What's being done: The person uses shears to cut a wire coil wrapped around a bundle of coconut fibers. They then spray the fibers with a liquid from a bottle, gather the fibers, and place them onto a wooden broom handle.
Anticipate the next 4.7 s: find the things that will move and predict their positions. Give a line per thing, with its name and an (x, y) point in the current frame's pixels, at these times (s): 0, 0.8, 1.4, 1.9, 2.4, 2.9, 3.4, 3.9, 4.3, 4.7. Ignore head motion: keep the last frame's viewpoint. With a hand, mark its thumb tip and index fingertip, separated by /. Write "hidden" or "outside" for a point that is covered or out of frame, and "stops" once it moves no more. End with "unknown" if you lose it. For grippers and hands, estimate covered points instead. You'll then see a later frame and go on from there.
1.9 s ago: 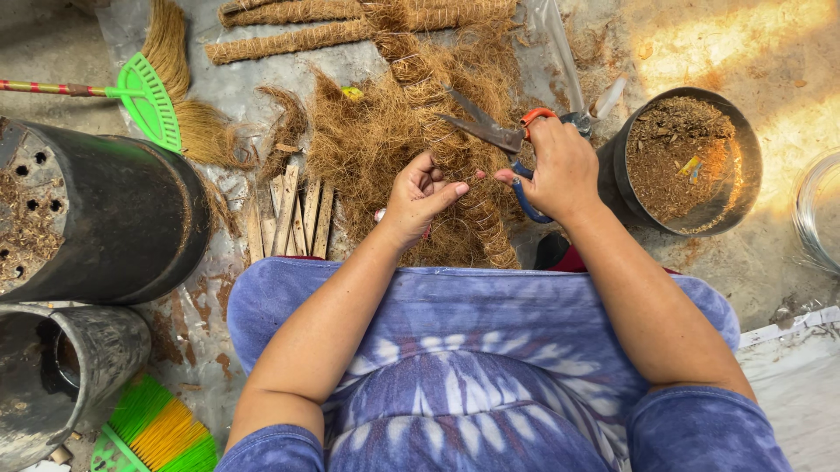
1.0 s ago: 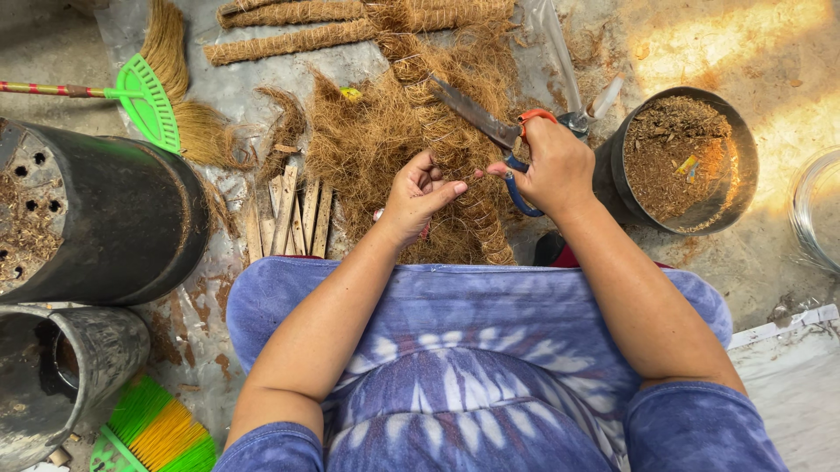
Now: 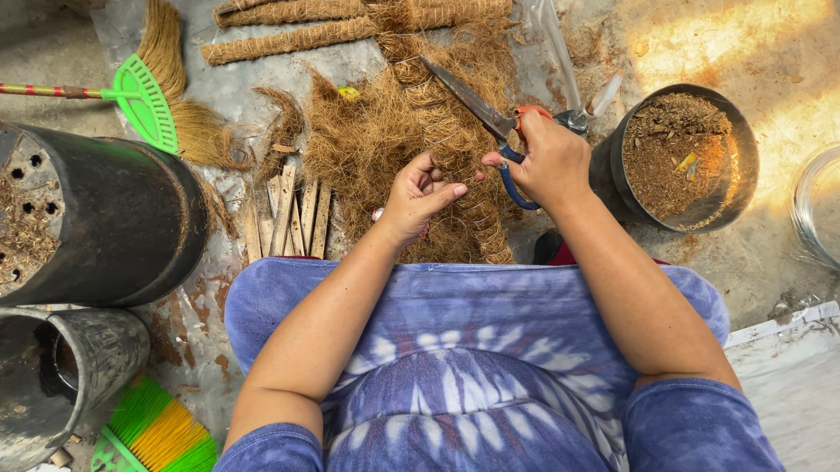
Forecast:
scissors with orange and blue handles: (508, 131) (510, 132) (521, 132) (523, 171) (519, 155) (521, 155) (508, 154) (511, 155) (500, 153) (507, 159)
coconut fiber pole wrapped with string: (440, 128) (441, 128) (440, 130) (422, 137) (434, 135) (435, 137) (443, 141) (439, 139) (439, 142) (433, 139)
left hand: (460, 191)/(459, 159) (462, 189)/(451, 171) (461, 180)/(444, 169) (409, 134)/(394, 121) (410, 140)/(413, 130) (430, 154)/(416, 125) (438, 162)/(429, 135) (430, 157)/(422, 135) (433, 161)/(425, 140) (423, 156)/(415, 137)
right hand: (478, 157)/(526, 136) (480, 158)/(527, 137) (493, 159)/(535, 133) (505, 206)/(550, 157) (501, 185)/(547, 146) (505, 186)/(549, 145) (492, 185)/(533, 145) (494, 185)/(536, 146) (483, 181)/(524, 151) (489, 186)/(523, 151)

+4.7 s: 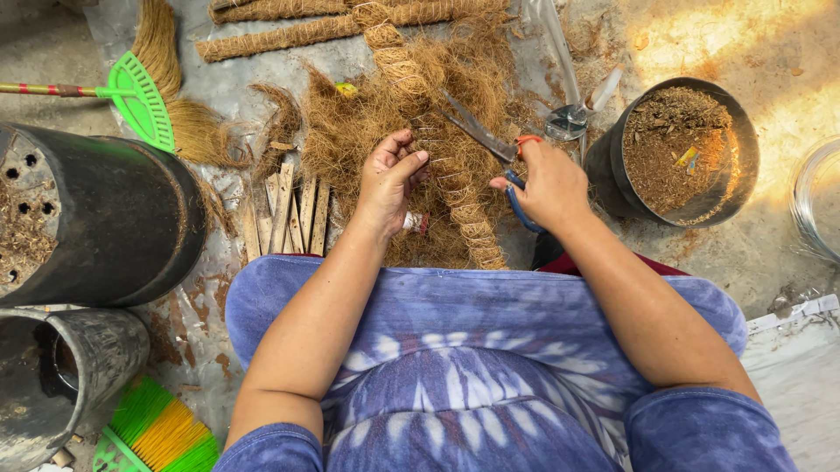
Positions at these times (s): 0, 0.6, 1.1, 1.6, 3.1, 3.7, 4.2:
scissors with orange and blue handles: (507, 155) (500, 164) (498, 170) (488, 170) (499, 161) (538, 181) (516, 184)
coconut fiber pole wrapped with string: (432, 135) (435, 135) (434, 135) (440, 134) (437, 134) (394, 133) (392, 134)
left hand: (422, 152)/(414, 134) (427, 152)/(417, 133) (426, 154)/(416, 136) (436, 161)/(426, 139) (438, 160)/(426, 145) (362, 110)/(349, 96) (359, 110)/(340, 97)
right hand: (489, 182)/(523, 147) (482, 189)/(515, 164) (480, 190)/(511, 180) (482, 184)/(499, 186) (488, 175)/(503, 191) (532, 219)/(557, 157) (507, 216)/(543, 178)

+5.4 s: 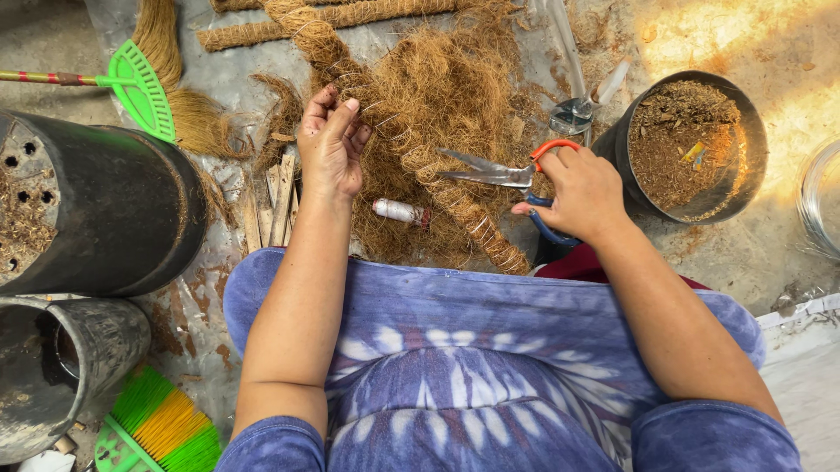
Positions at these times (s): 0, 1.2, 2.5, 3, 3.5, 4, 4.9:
scissors with orange and blue handles: (522, 177) (503, 207) (498, 196) (515, 180) (515, 174) (501, 187) (518, 190)
coconut fiber pole wrapped with string: (387, 125) (389, 124) (395, 123) (378, 118) (447, 125) (413, 124) (407, 129)
left hand: (353, 102)/(335, 90) (353, 102)/(334, 90) (366, 107)/(348, 99) (332, 87)/(316, 79) (478, 196)/(450, 167) (441, 185)/(427, 165) (422, 177)/(413, 171)
right hand: (511, 212)/(544, 166) (498, 225)/(515, 221) (490, 218)/(514, 217) (507, 215)/(503, 215) (492, 215)/(496, 210) (490, 212)/(503, 214) (512, 223)/(548, 194)

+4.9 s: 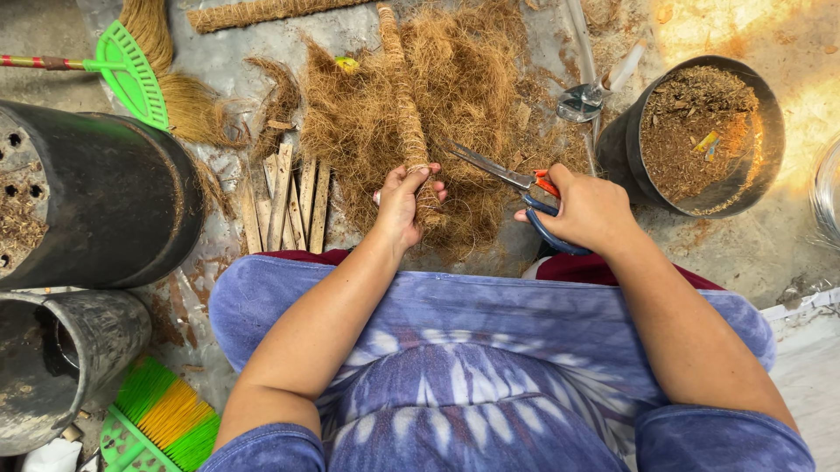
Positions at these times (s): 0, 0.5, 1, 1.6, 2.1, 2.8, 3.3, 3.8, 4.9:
scissors with orange and blue handles: (524, 182) (540, 165) (523, 176) (525, 171) (526, 169) (525, 162) (532, 164) (516, 173) (534, 154)
coconut fiber pole wrapped with string: (408, 118) (452, 106) (452, 109) (448, 111) (449, 113) (440, 110) (441, 109) (455, 111) (465, 113)
left hand: (424, 168)/(415, 162) (450, 184)/(443, 154) (447, 187)/(443, 158) (426, 172)/(435, 152) (425, 170)/(436, 150) (410, 162)/(429, 145) (417, 161)/(428, 142) (431, 167)/(440, 157) (432, 173)/(441, 162)
right hand: (517, 218)/(554, 187) (526, 208)/(566, 147) (515, 211)/(551, 172) (513, 211)/(554, 162) (513, 201)/(556, 177) (510, 197)/(554, 159) (514, 198)/(556, 162) (505, 205)/(543, 171) (515, 186)/(557, 151)

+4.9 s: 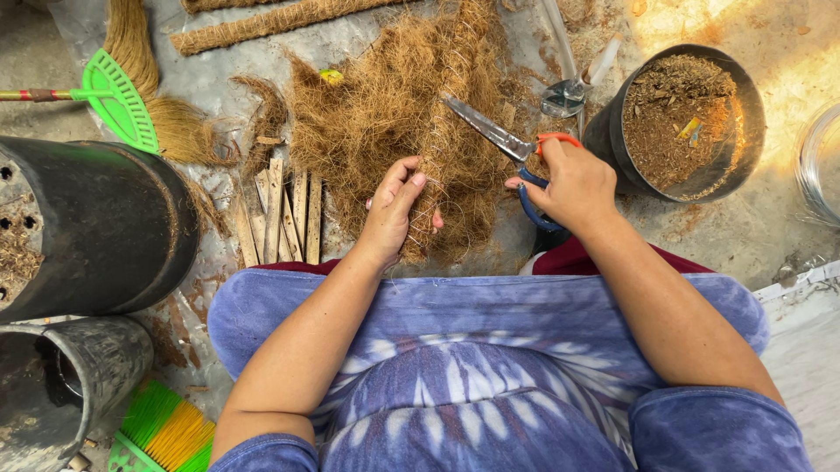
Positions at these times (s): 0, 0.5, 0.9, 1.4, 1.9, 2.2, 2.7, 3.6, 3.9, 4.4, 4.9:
scissors with orange and blue handles: (521, 151) (519, 151) (549, 124) (541, 128) (551, 126) (539, 139) (562, 126) (579, 139) (604, 156) (592, 140) (596, 140)
coconut fiber pole wrapped with string: (450, 115) (453, 114) (459, 116) (463, 117) (453, 113) (450, 112) (467, 102) (476, 105) (356, 76) outside outside
left hand: (422, 177)/(430, 165) (426, 181)/(430, 167) (432, 191)/(434, 175) (433, 192)/(434, 176) (405, 173)/(426, 166) (401, 169)/(423, 160) (436, 179)/(442, 158) (462, 176)/(463, 152) (424, 131)/(402, 118) outside (435, 119)/(419, 69)
right hand: (505, 184)/(543, 147) (505, 185)/(544, 154) (527, 158)/(571, 125) (519, 162)/(561, 136) (531, 152)/(570, 125) (518, 156)/(558, 146) (541, 156)/(569, 150) (549, 154)/(562, 164) (573, 172)/(561, 187) (567, 183)/(566, 189) (582, 192)/(589, 206)

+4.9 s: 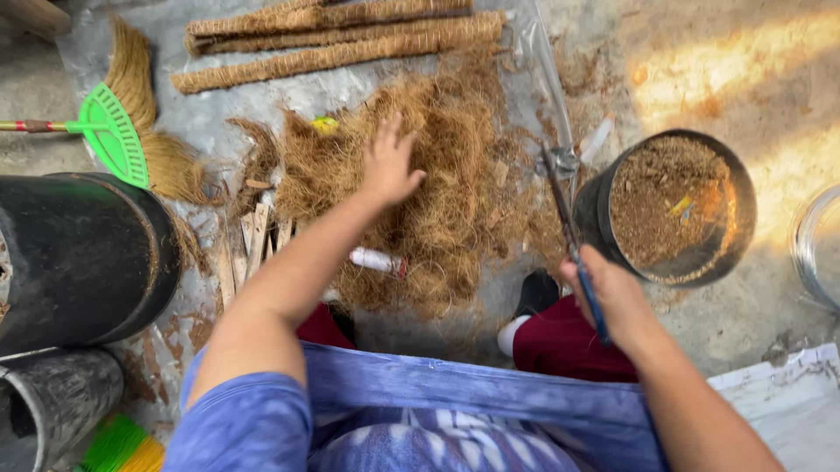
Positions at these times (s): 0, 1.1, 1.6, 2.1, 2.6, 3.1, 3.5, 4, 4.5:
scissors with orange and blue handles: (571, 240) (555, 248) (540, 233) (539, 266) (539, 266) (539, 266) (539, 266) hidden hidden
clear spray bottle with white nozzle: (571, 159) (571, 159) (571, 159) (566, 157) (514, 223) (504, 239) (486, 242) (489, 241) (519, 252)
left hand: (426, 173)/(413, 123) (394, 305)/(395, 275) (402, 328)/(395, 300) (395, 293)/(393, 265) (391, 272)/(391, 249) (365, 248)/(356, 228) (353, 225)/(334, 198) (372, 184)/(333, 165) (438, 244)/(440, 206)
right hand: (564, 269)/(571, 281) (536, 258)/(562, 241) (533, 218)/(543, 217) (554, 123)/(640, 100) (502, 190)/(494, 164) (457, 226)/(458, 212) (436, 225)/(439, 213) (451, 230)/(454, 218) (480, 243)/(484, 226)

